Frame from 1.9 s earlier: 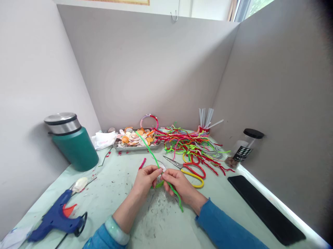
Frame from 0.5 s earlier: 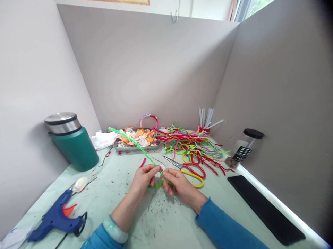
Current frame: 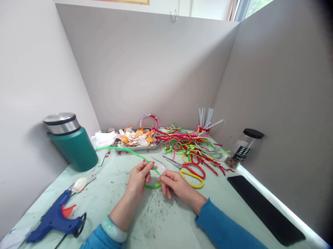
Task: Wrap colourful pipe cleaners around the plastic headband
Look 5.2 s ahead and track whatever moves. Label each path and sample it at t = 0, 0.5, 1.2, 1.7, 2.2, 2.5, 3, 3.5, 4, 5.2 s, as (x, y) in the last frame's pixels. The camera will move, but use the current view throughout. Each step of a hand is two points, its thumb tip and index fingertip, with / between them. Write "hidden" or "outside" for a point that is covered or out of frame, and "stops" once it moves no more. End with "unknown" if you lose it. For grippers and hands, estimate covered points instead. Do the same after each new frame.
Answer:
green pipe cleaner: (136, 154) (133, 153) (129, 148) (136, 148) (144, 149) (137, 147) (136, 149) (169, 150) (170, 149) (131, 166)
partly wrapped plastic headband: (154, 187) (154, 187) (154, 187) (154, 187) (153, 187) (153, 187) (153, 187) (156, 181) (156, 177) (155, 179)
left hand: (154, 162)/(154, 168) (156, 163)/(156, 167) (160, 167)/(157, 171) (161, 168)/(156, 172) (156, 163)/(156, 169) (157, 164)/(156, 167) (155, 163)/(154, 165) (163, 181)/(163, 182) (160, 177)/(163, 176) (163, 175)/(166, 176)
right hand: (161, 177)/(161, 183) (161, 175)/(162, 182) (159, 176)/(161, 184) (159, 182)/(159, 190) (158, 183)/(163, 188) (157, 182)/(162, 187) (157, 185)/(162, 189) (167, 168)/(169, 172) (167, 167)/(170, 171) (167, 172)/(161, 171)

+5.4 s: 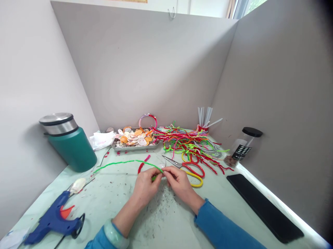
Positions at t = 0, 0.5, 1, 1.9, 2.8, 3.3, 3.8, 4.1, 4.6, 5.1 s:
green pipe cleaner: (130, 161) (128, 167) (130, 162) (163, 143) (165, 142) (156, 137) (153, 146) (158, 151) (154, 157) (151, 158)
partly wrapped plastic headband: (154, 178) (152, 176) (153, 176) (148, 171) (156, 176) (158, 177) (156, 174) (159, 178) (160, 177) (158, 175)
left hand: (162, 174)/(165, 177) (159, 170)/(160, 173) (159, 172)/(161, 173) (153, 168)/(154, 168) (161, 175)/(163, 173) (161, 176)/(164, 177) (160, 172)/(163, 172) (166, 177)/(168, 179) (167, 176)/(168, 181) (165, 174)/(164, 171)
right hand: (165, 172)/(160, 172) (167, 170)/(166, 173) (165, 171)/(163, 174) (175, 160)/(176, 159) (165, 170)/(166, 171) (165, 170)/(165, 173) (166, 167)/(163, 169) (170, 169)/(167, 166) (167, 173)/(161, 169) (165, 172)/(163, 171)

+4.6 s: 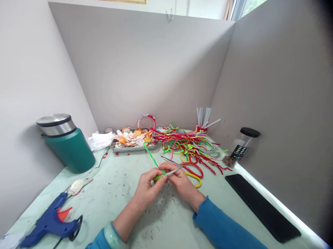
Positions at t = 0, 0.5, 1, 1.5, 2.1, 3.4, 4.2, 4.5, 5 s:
green pipe cleaner: (152, 158) (149, 158) (150, 155) (157, 160) (173, 164) (171, 162) (164, 161) stops
partly wrapped plastic headband: (158, 178) (156, 176) (154, 173) (149, 168) (151, 169) (154, 170) (147, 169) (148, 170) (156, 172)
left hand: (166, 176)/(166, 182) (164, 175)/(162, 172) (161, 173)/(162, 171) (153, 169)/(155, 165) (155, 169)/(157, 165) (159, 173)/(162, 175) (152, 167)/(152, 169) (153, 169)/(153, 171) (158, 171)/(156, 177)
right hand: (165, 174)/(160, 169) (163, 173)/(161, 172) (162, 175)/(159, 175) (161, 177)/(158, 176) (162, 176)/(159, 174) (165, 173)/(162, 176) (170, 167)/(171, 161) (165, 173)/(161, 173) (165, 168)/(160, 164)

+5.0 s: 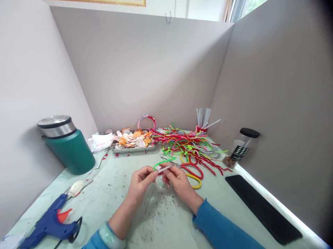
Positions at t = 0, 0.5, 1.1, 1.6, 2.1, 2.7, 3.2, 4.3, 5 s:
green pipe cleaner: (163, 162) (189, 184) (177, 166) (176, 165) (177, 165) (169, 160) (189, 159) (181, 159) (169, 161)
partly wrapped plastic headband: (156, 173) (157, 176) (155, 171) (150, 171) (147, 169) (142, 168) (148, 169) (158, 179) (154, 173)
left hand: (158, 172)/(155, 178) (160, 174)/(158, 182) (159, 169)/(157, 179) (157, 170)/(157, 174) (154, 167)/(156, 166) (143, 159)/(145, 162) (153, 167)/(157, 166) (163, 181)/(163, 182) (158, 172)/(160, 170)
right hand: (165, 170)/(159, 165) (164, 173)/(158, 170) (161, 173)/(159, 173) (162, 176)/(159, 178) (161, 179)/(158, 176) (161, 175)/(158, 168) (165, 169)/(160, 168) (166, 168)/(167, 177) (171, 165)/(169, 172)

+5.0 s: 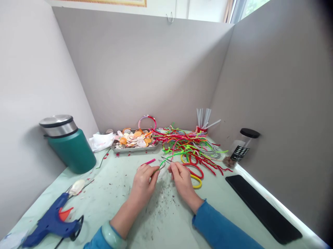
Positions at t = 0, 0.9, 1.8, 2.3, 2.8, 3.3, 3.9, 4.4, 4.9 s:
green pipe cleaner: (170, 160) (165, 162) (175, 167) (172, 167) (164, 172) (164, 159) stops
partly wrapped plastic headband: (154, 173) (153, 173) (149, 170) (152, 173) (156, 178) (147, 174) (152, 176) stops
left hand: (158, 172)/(161, 169) (158, 171)/(160, 171) (154, 168)/(156, 166) (155, 172)/(158, 172) (162, 176)/(161, 180) (155, 169)/(153, 178) (156, 170)/(155, 183) (158, 170)/(156, 179) (157, 171)/(159, 171)
right hand: (172, 164)/(169, 172) (160, 177)/(159, 183) (163, 176)/(160, 178) (167, 173)/(163, 173) (167, 170)/(164, 171) (165, 173)/(163, 178) (160, 177)/(158, 176) (160, 178)/(157, 180) (160, 177)/(159, 181)

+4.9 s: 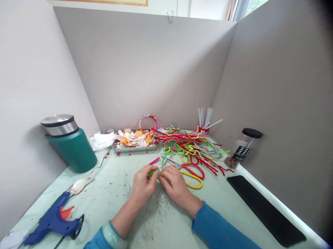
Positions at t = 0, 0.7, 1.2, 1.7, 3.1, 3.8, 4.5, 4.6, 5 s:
green pipe cleaner: (164, 160) (161, 165) (170, 162) (168, 164) (159, 157) (151, 155) (161, 161) (164, 165) (167, 164)
left hand: (157, 171)/(159, 171) (156, 170)/(159, 170) (155, 169)/(157, 168) (156, 174)/(159, 175) (154, 168)/(155, 181) (157, 169)/(156, 181) (160, 171)/(158, 184) (157, 169)/(154, 182) (158, 170)/(157, 176)
right hand: (160, 177)/(160, 181) (160, 175)/(161, 186) (165, 173)/(163, 175) (166, 172)/(163, 172) (159, 179)/(155, 171) (159, 181)/(154, 181) (159, 179)/(155, 179) (160, 176)/(157, 181) (163, 175)/(163, 181)

